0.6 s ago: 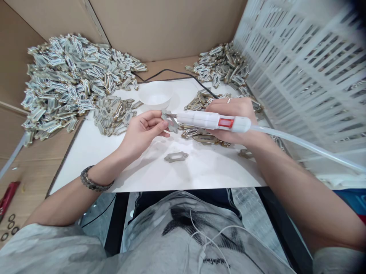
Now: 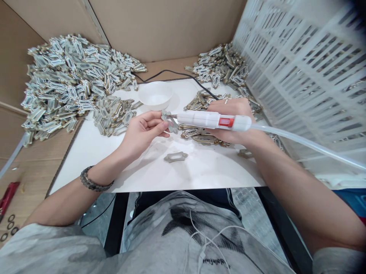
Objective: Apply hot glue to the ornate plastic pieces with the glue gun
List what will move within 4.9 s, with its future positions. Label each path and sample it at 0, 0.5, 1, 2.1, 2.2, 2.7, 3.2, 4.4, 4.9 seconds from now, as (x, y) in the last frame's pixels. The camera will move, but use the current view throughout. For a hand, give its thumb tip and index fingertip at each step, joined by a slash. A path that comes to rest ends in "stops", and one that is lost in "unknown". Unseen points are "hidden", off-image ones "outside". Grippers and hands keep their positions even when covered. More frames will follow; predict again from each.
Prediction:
white hot glue gun: (210, 119) (209, 121) (208, 119) (207, 117) (207, 117) (208, 114) (208, 115) (204, 124) (204, 127)
ornate grey plastic piece: (170, 121) (171, 123) (180, 137) (142, 117) stops
ornate grey plastic piece: (176, 157) (176, 157) (176, 157) (176, 157) (176, 157) (176, 157) (174, 150) (166, 125) (165, 126)
left hand: (173, 124)/(170, 118) (173, 122)/(169, 122) (183, 138)/(178, 134) (142, 116)/(139, 114) (141, 114)/(139, 113) (171, 149)/(170, 143) (173, 152)/(172, 149) (173, 129)/(167, 128) (174, 128)/(165, 129)
right hand: (205, 125)/(222, 124) (205, 126)/(217, 126) (206, 124)/(220, 124) (209, 124)/(219, 122) (208, 124)/(219, 122) (208, 122)/(223, 120) (208, 121)/(219, 120) (204, 128)/(209, 128) (204, 129)/(211, 129)

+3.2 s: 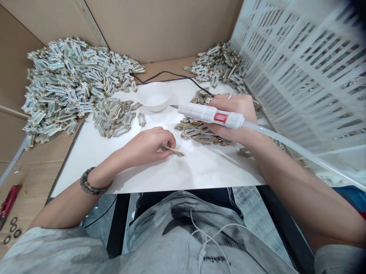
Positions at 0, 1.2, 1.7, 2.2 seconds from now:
white hot glue gun: (207, 114) (203, 124) (203, 126) hidden
ornate grey plastic piece: (173, 150) (165, 125) stops
left hand: (173, 152)/(172, 150) (172, 129)/(166, 128) stops
right hand: (207, 121)/(218, 119) (203, 128)/(208, 128) (203, 129)/(210, 128) unknown

